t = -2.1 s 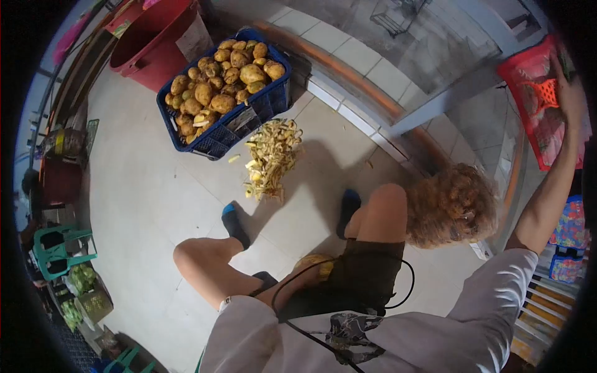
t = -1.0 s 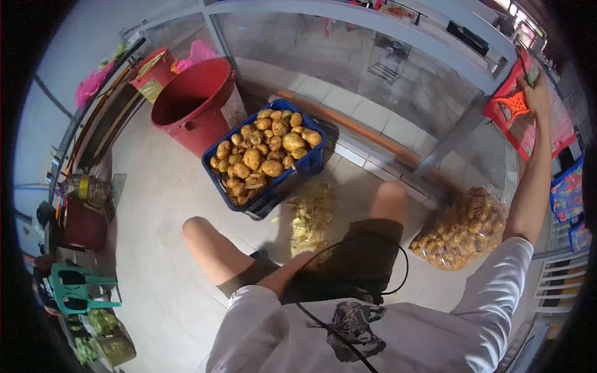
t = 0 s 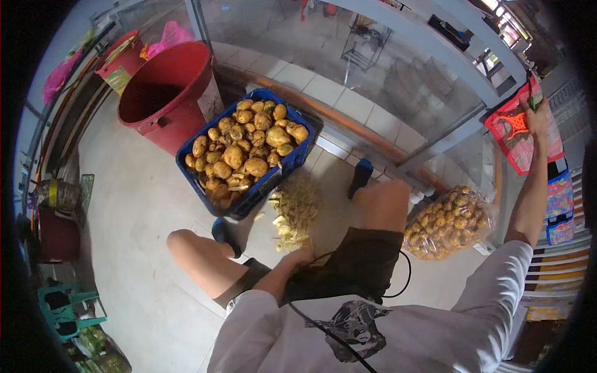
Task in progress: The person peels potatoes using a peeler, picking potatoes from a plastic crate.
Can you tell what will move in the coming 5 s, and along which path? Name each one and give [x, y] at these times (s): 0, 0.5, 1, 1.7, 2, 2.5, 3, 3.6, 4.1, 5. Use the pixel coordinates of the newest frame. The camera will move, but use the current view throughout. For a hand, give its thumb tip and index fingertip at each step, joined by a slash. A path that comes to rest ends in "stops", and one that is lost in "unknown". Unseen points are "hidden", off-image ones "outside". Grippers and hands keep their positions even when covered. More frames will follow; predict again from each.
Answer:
orange peeler: [516, 124] [515, 124] [510, 122] [335, 175] [327, 164] [324, 157] [304, 144] [273, 176] [267, 181] [265, 179]
green-handled knife: [532, 99] [530, 99] [534, 105] [329, 146] [332, 146] [327, 140] [312, 123] [277, 151] [267, 158] [268, 151]
large greenish potato: [277, 136] [277, 136] [277, 136] [277, 136] [278, 135] [276, 137] [272, 131] [262, 186] [258, 192] [257, 194]
low yellow stool: [317, 264] [319, 265] [312, 266] [303, 267] stops
left hand: [316, 260]/[315, 258] [313, 265]/[315, 259] [313, 266]/[315, 257] [240, 152]/[238, 149] [278, 143]/[282, 128] [277, 143]/[277, 125] [275, 134]/[258, 124] [247, 175]/[259, 172] [243, 178]/[252, 174] [241, 179]/[256, 173]
right hand: [523, 97]/[540, 92] [522, 96]/[540, 93] [523, 98]/[541, 98] [322, 162]/[341, 153] [333, 156]/[340, 151] [323, 147]/[330, 143] [302, 124]/[316, 128] [270, 155]/[279, 148] [266, 156]/[271, 151] [263, 153]/[269, 150]

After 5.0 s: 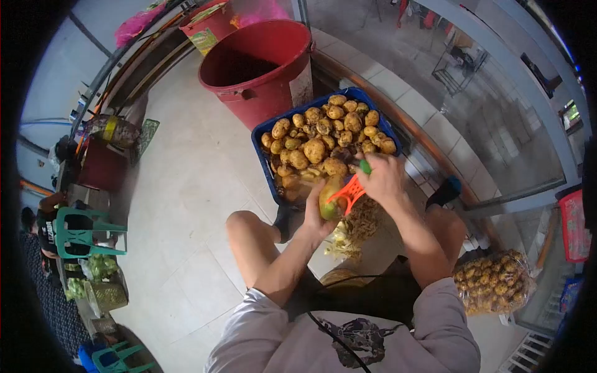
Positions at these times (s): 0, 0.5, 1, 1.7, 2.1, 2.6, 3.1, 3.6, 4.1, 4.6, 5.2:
orange peeler: [351, 192] [383, 169] [369, 170] [362, 192] [382, 167] [355, 223] [355, 225] [353, 233] [371, 205] [365, 195] [373, 182]
green-handled knife: [363, 163] [398, 141] [381, 142] [374, 166] [394, 141] [354, 199] [356, 200] [350, 207] [372, 175] [381, 166] [389, 153]
large greenish potato: [331, 199] [338, 208] [330, 187] [343, 200] [354, 208] [329, 186] [338, 191] [335, 190] [341, 197] stops
left hand: [322, 181]/[339, 179] [330, 191]/[347, 187] [317, 171]/[335, 170] [331, 183]/[346, 185] [342, 187]/[357, 193] [312, 173]/[327, 174] [320, 177]/[338, 181] [318, 177]/[334, 181] [326, 177]/[344, 180] [326, 179]/[343, 180] [330, 179]/[351, 182]
right hand: [357, 164]/[363, 162] [391, 144]/[397, 150] [374, 143]/[385, 148] [371, 169]/[379, 167] [390, 144]/[397, 146] [354, 200]/[363, 196] [357, 204]/[365, 199] [352, 209]/[360, 205] [374, 181]/[383, 182] [371, 168]/[383, 169] [379, 154]/[388, 158]

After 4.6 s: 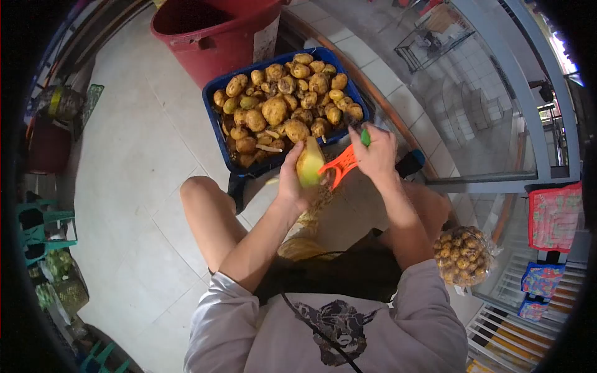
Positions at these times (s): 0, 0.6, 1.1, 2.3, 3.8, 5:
orange peeler: [341, 164] [352, 150] [360, 137] [365, 135] [356, 141] [361, 141]
green-handled knife: [362, 133] [374, 120] [380, 109] stops
large greenish potato: [311, 164] [315, 168] [325, 177] [327, 194] [315, 168] [316, 170]
left hand: [297, 143]/[316, 146] [304, 144]/[328, 149] [320, 160]/[338, 160] [319, 179]/[345, 178] [305, 150]/[332, 148] [309, 154]/[334, 153]
right hand: [351, 134]/[363, 137] [362, 120]/[371, 125] [373, 109]/[379, 114] [375, 111]/[383, 113] [367, 113]/[372, 114] [369, 110]/[376, 118]

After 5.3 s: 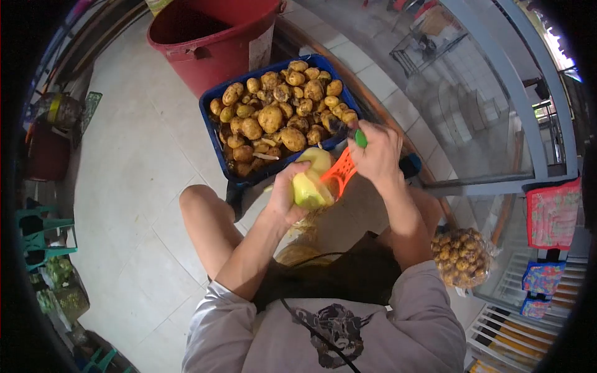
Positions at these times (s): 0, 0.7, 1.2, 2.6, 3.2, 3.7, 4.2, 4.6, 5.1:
orange peeler: [342, 170] [327, 178] [350, 154] [344, 168] [366, 134] [356, 143] [349, 161] [345, 152] [366, 133]
green-handled knife: [356, 135] [345, 151] [375, 123] [369, 136] [390, 108] [379, 117] [371, 128] [361, 119] [387, 110]
large greenish potato: [312, 178] [298, 166] [306, 173] [307, 170] [312, 180] [317, 183] [317, 186] [319, 181] [317, 186]
left hand: [303, 162]/[320, 161] [285, 151]/[303, 150] [296, 156]/[317, 153] [295, 155]/[313, 152] [305, 163]/[322, 158] [306, 166]/[324, 164] [311, 167]/[326, 164] [312, 160]/[328, 158] [308, 165]/[325, 162]
right hand: [347, 136]/[353, 129] [342, 150]/[346, 139] [363, 124]/[366, 118] [356, 134]/[364, 133] [384, 110]/[387, 115] [369, 119]/[375, 118] [362, 127]/[366, 122] [353, 120]/[360, 127] [380, 111]/[383, 118]

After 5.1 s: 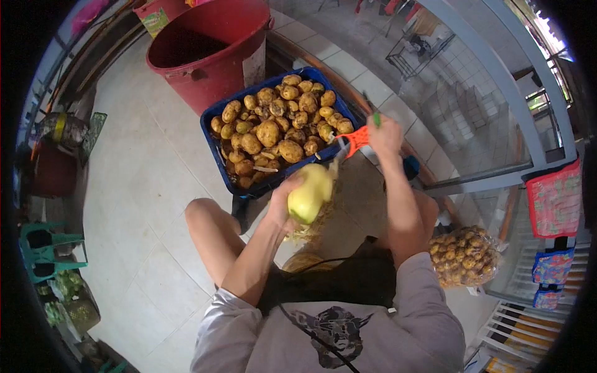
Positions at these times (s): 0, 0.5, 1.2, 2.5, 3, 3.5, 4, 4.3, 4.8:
orange peeler: [356, 140] [342, 158] [351, 145] [331, 170] [321, 181] [325, 177] [341, 159] [327, 176] [318, 193]
green-handled knife: [375, 116] [357, 125] [369, 117] [350, 139] [332, 151] [339, 148] [360, 130] [344, 147] [331, 167]
large greenish potato: [310, 193] [314, 194] [317, 198] [294, 177] [301, 181] [297, 180] [299, 181] [305, 191] [301, 186]
left hand: [299, 173]/[316, 170] [310, 175]/[321, 170] [305, 184]/[326, 179] [283, 163]/[296, 161] [294, 168]/[308, 168] [286, 168]/[308, 164] [283, 167]/[311, 165] [294, 177]/[313, 174] [294, 171]/[312, 170]
right hand: [368, 117]/[372, 123] [347, 128]/[354, 123] [362, 117]/[371, 118] [336, 144]/[349, 147] [325, 155]/[334, 146] [329, 150]/[340, 147] [348, 132]/[359, 137] [333, 149]/[344, 142] [326, 167]/[332, 156]

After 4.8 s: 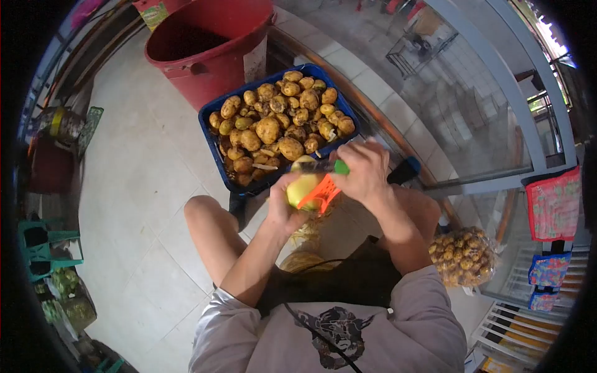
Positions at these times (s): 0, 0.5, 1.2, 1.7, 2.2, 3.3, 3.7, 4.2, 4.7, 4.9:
orange peeler: [322, 193] [336, 179] [326, 195] [349, 161] [349, 157] [327, 189] [354, 152] [352, 156] [335, 181] [355, 149]
green-handled knife: [336, 167] [354, 149] [341, 167] [367, 129] [364, 127] [344, 161] [371, 122] [367, 124] [350, 150] [372, 121]
large greenish potato: [303, 186] [301, 181] [301, 181] [309, 187] [314, 203] [305, 180] [315, 195] [316, 195] [310, 191] [317, 197]
left hand: [297, 171]/[315, 169] [289, 165]/[312, 163] [289, 167]/[308, 165] [297, 169]/[318, 168] [315, 184]/[330, 182] [290, 164]/[312, 161] [305, 178]/[329, 178] [307, 176]/[326, 174] [301, 173]/[313, 169] [307, 174]/[325, 170]
right hand: [331, 167]/[337, 156] [342, 153]/[352, 145] [338, 159]/[348, 152] [353, 133]/[364, 137] [352, 131]/[365, 136] [335, 163]/[345, 156] [358, 123]/[366, 133] [357, 128]/[368, 135] [338, 154]/[353, 145] [362, 123]/[372, 128]

